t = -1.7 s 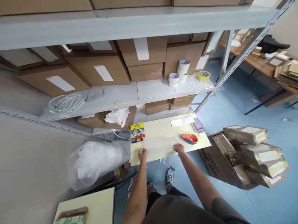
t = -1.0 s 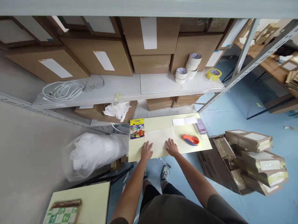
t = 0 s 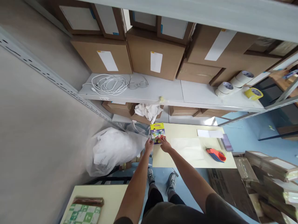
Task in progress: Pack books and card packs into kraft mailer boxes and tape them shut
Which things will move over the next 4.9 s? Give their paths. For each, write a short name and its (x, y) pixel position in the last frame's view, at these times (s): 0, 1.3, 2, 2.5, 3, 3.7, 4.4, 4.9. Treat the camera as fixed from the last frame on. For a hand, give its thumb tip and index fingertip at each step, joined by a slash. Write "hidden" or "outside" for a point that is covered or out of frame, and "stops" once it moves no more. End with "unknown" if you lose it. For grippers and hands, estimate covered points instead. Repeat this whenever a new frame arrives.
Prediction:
yellow card pack: (158, 133) (175, 146) (188, 144) (188, 146) (177, 146) (187, 144) (184, 147) (168, 139)
clear bubble wrap sheet: (184, 149) (184, 149) (190, 147) (186, 148) (175, 148) (185, 146) (183, 150) (168, 141)
left hand: (154, 142)/(153, 138) (173, 153)/(171, 152) (191, 158)/(191, 153) (187, 158)/(189, 154) (178, 152)/(175, 150) (192, 148)/(189, 147) (184, 154)/(182, 151) (166, 144)/(163, 141)
right hand: (162, 146)/(159, 138) (180, 158)/(179, 150) (188, 151)/(188, 147) (190, 156)/(189, 150) (180, 154)/(179, 149) (194, 146)/(189, 148) unknown

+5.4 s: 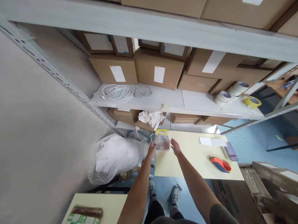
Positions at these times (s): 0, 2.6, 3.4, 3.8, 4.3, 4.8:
kraft mailer box: hidden outside hidden hidden outside (193, 169)
right hand: (172, 139)/(171, 138) outside outside outside outside (220, 181)/(210, 167)

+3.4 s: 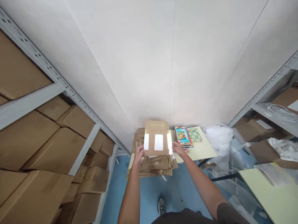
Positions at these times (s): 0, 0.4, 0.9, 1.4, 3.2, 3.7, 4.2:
kraft mailer box: (158, 139) (176, 134) (246, 148) outside outside outside outside
left hand: (146, 150)/(145, 148) (162, 147)/(161, 138) (222, 153)/(218, 142) (279, 174)/(274, 165) outside outside outside
right hand: (171, 148)/(171, 145) (192, 147)/(190, 143) (275, 176)/(269, 165) outside outside outside unknown

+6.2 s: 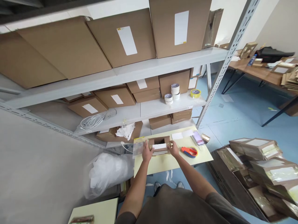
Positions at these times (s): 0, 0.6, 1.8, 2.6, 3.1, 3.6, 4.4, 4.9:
kraft mailer box: (159, 146) (161, 149) (162, 149) (161, 149) (162, 149) stops
orange and blue tape dispenser: (189, 152) (189, 152) (189, 152) (189, 152) (189, 152) (183, 149) (173, 144) (167, 147)
left hand: (153, 148)/(146, 140) (155, 152)/(153, 145) stops
right hand: (168, 146)/(169, 141) (168, 151)/(169, 143) (179, 142)/(181, 136) (197, 137)/(199, 133) (182, 139)/(182, 133) unknown

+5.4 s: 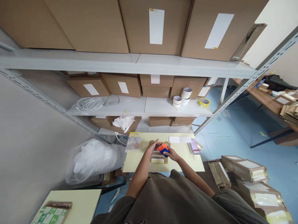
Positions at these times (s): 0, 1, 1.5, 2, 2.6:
left hand: (159, 138)/(160, 143) (147, 142)/(147, 143) unknown

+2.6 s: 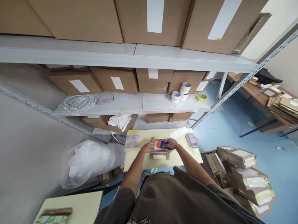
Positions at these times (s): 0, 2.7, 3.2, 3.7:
kraft mailer box: (159, 149) (159, 149) (157, 140) (158, 144)
orange and blue tape dispenser: (164, 145) (185, 152) stops
left hand: (155, 151)/(154, 139) (152, 140)/(148, 140) (150, 143)/(145, 138) (152, 145)/(144, 138)

